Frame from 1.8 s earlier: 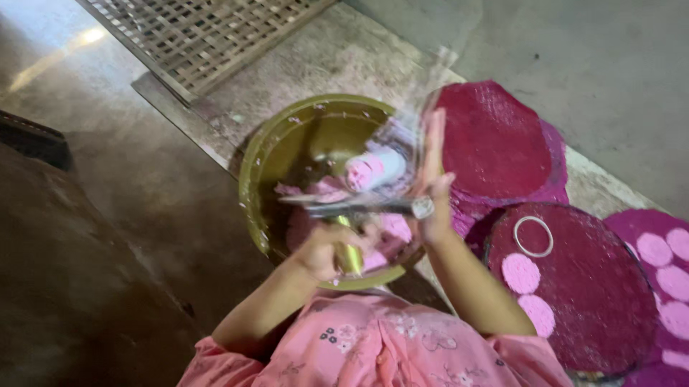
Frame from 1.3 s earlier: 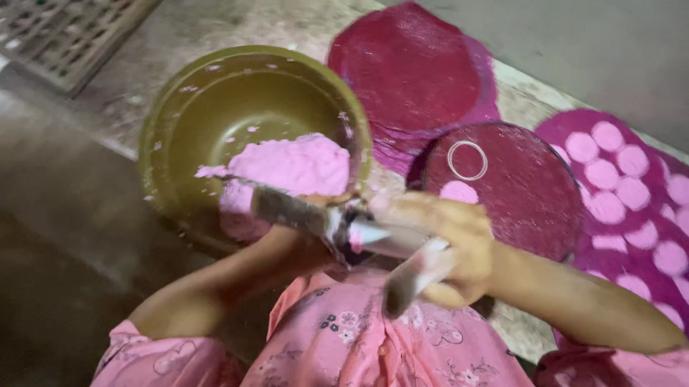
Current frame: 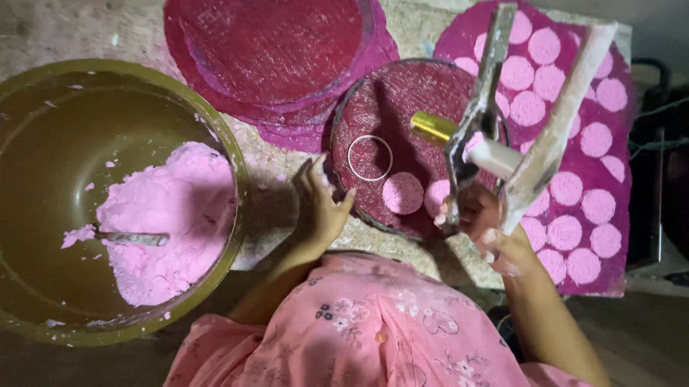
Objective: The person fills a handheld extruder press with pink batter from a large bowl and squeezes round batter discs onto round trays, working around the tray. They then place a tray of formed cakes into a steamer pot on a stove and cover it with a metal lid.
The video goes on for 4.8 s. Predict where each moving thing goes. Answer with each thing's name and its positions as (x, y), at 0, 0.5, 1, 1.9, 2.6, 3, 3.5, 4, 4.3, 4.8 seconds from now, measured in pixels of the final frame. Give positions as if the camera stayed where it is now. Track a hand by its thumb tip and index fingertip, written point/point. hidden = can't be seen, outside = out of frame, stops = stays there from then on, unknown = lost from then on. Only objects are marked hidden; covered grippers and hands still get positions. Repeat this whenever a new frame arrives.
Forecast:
metal extruder press with brass barrel: (490, 156) (468, 160) (422, 160) (397, 129) (392, 129) (386, 124) (479, 121) (505, 126) (424, 124) (390, 97)
white ring mold: (369, 158) (369, 166) (366, 162) (366, 162) (366, 162) (366, 162) (372, 162) (380, 115) stops
left hand: (352, 188)/(328, 153) (380, 181)/(371, 140) (338, 105)/(353, 78) (321, 74)/(332, 73) (313, 69)/(327, 71) (300, 61)/(327, 58) (375, 194)/(373, 129) (388, 139)/(378, 80) (332, 33)/(385, 36) (299, 38)/(322, 55)
right hand: (490, 236)/(461, 182) (486, 235)/(451, 193) (484, 168)/(450, 192) (438, 147)/(445, 175) (430, 146)/(436, 177) (426, 144)/(427, 169) (527, 168)/(471, 148) (544, 171)/(487, 156) (463, 134)/(447, 168) (422, 104)/(440, 141)

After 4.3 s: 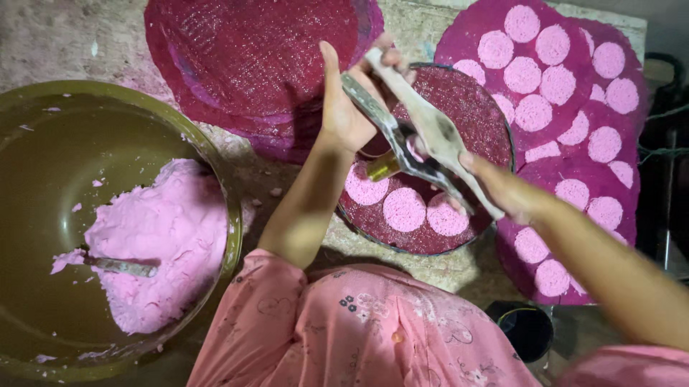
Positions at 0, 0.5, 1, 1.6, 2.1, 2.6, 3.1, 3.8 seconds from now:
metal extruder press with brass barrel: (422, 145) (386, 115) (375, 104) (391, 101) (414, 97) (544, 154) (439, 250) (195, 370)
white ring mold: (374, 138) (374, 138) (374, 138) (374, 138) (374, 138) (386, 119) (401, 86) (401, 86)
left hand: (321, 51)/(379, 53) (287, 52)/(312, 70) (282, 33)/(305, 54) (298, 32)/(321, 50) (346, 88)/(350, 78) (396, 144)/(379, 81) (455, 332)/(526, 265) outside/(192, 352)
right hand: (464, 154)/(446, 185) (420, 124)/(440, 161) (410, 119)/(416, 128) (424, 113)/(437, 135) (454, 130)/(446, 143) (562, 202)/(510, 185) (475, 298)/(494, 266) outside/(373, 345)

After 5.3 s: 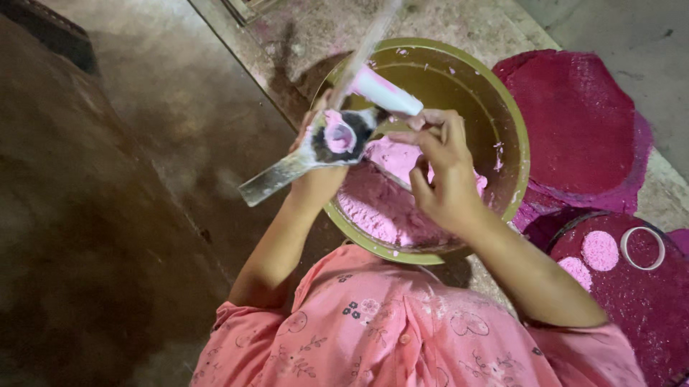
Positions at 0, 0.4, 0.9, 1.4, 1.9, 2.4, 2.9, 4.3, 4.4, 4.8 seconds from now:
metal extruder press with brass barrel: (344, 120) (331, 128) (334, 129) (337, 120) (413, 156) (394, 121) (397, 108) (396, 146) (400, 145) (371, 115)
flat metal spatula knife: (390, 175) (418, 120) (421, 154) (426, 200) (521, 163) (426, 133) (441, 166) (477, 166) (475, 177) (415, 126)
left hand: (358, 135)/(340, 108) (350, 139)/(336, 130) (355, 134)/(332, 108) (361, 134)/(341, 102) (422, 179)/(426, 143) (397, 139)/(383, 104) (402, 131)/(398, 94) (390, 164)/(397, 127) (396, 168)/(410, 124) (381, 127)/(368, 87)
right hand: (418, 166)/(394, 137) (410, 147)/(413, 152) (380, 131)/(382, 137) (447, 207)/(423, 199) (484, 182)/(479, 174) (460, 183)/(446, 142) (443, 180)/(440, 156) (481, 195)/(476, 175) (443, 187)/(445, 169) (449, 167)/(440, 124)

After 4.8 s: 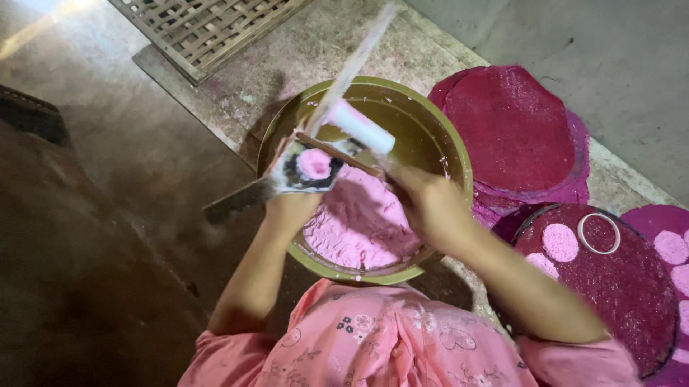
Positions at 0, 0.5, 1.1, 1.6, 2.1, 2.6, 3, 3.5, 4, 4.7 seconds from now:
metal extruder press with brass barrel: (315, 153) (326, 140) (408, 209) (449, 279) (657, 293) outside outside outside (595, 317) (577, 269)
white ring mold: (599, 233) (599, 233) (599, 233) (599, 233) (599, 233) (584, 232) (541, 261) (540, 273) (560, 268) (560, 268)
round tray with maroon mesh liner: (595, 290) (595, 290) (595, 290) (595, 290) (595, 290) (593, 290) (597, 281) (591, 274) stops
flat metal spatula knife: (350, 159) (369, 184) (328, 238) stops
left hand: (327, 161)/(307, 127) (337, 161)/(317, 126) (384, 248)/(393, 230) (428, 267)/(432, 248) (594, 264)/(630, 242) (559, 212)/(564, 204) (524, 298)/(509, 251) (517, 295)/(537, 247) (583, 216)/(640, 214) (525, 189)/(534, 195)
right hand: (391, 190)/(375, 153) (381, 199)/(370, 175) (504, 167)/(442, 125) (491, 322)/(495, 300) outside/(625, 320) outside/(682, 386) outside/(659, 354) outside/(645, 362) (636, 360)/(574, 362) (620, 295)/(598, 342)

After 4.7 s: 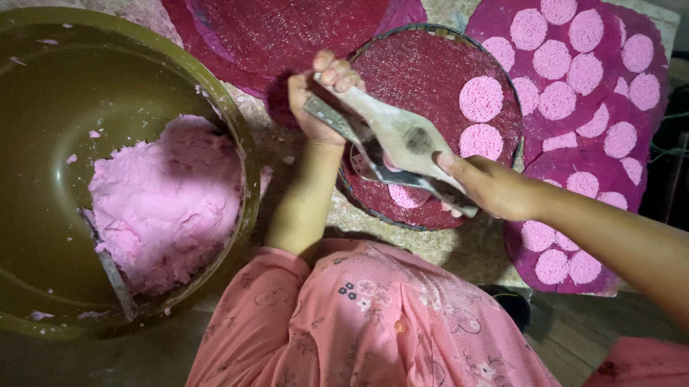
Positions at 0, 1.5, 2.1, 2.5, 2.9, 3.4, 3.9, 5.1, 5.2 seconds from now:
metal extruder press with brass barrel: (398, 145) (403, 119) (542, 142) (514, 130) (424, 88) (409, 83) (387, 80) (439, 49) (454, 50)
white ring mold: (369, 161) (369, 161) (380, 147) (383, 104) stops
left hand: (307, 68)/(317, 73) (294, 34)/(328, 22) (383, 177)/(373, 107) (394, 116)/(375, 61) outside/(352, 11) (302, 9)/(332, 32) outside/(314, 20) (351, 72)/(355, 57) (357, 104)/(362, 82)
right hand: (443, 156)/(446, 206) (447, 150)/(425, 151) (581, 194)/(532, 145) (557, 175)/(496, 159) (466, 96)/(463, 143) (445, 92)/(461, 124) (423, 91)/(429, 115) (471, 73)/(460, 105) (487, 77)/(465, 107)

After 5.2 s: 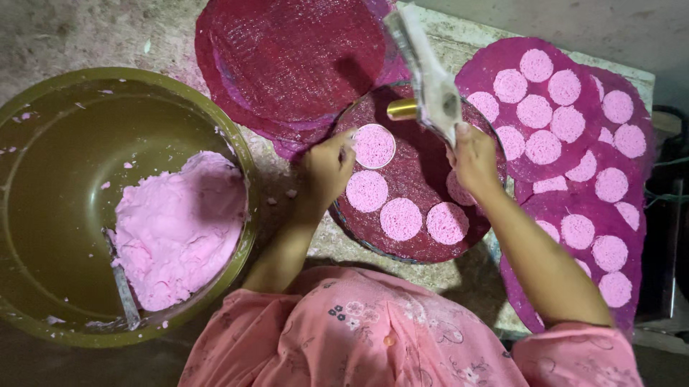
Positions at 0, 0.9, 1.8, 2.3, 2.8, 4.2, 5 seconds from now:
metal extruder press with brass barrel: (435, 102) (533, 163) outside (120, 292) outside (40, 282) outside
white ring mold: (372, 146) (401, 154) (419, 176) stops
flat metal spatula knife: (124, 285) (124, 285) (124, 285) hidden hidden (131, 240) (109, 227)
left hand: (350, 145)/(355, 127) (407, 181)/(395, 117) (285, 359)/(305, 343) (108, 309)/(146, 295) outside (88, 282)/outside (6, 270)/outside
right hand: (463, 124)/(449, 150) (539, 205)/(497, 201) outside/(378, 378) (193, 212)/(156, 211) (108, 280)/(130, 272) (144, 260)/(143, 248) (122, 262)/(88, 240)

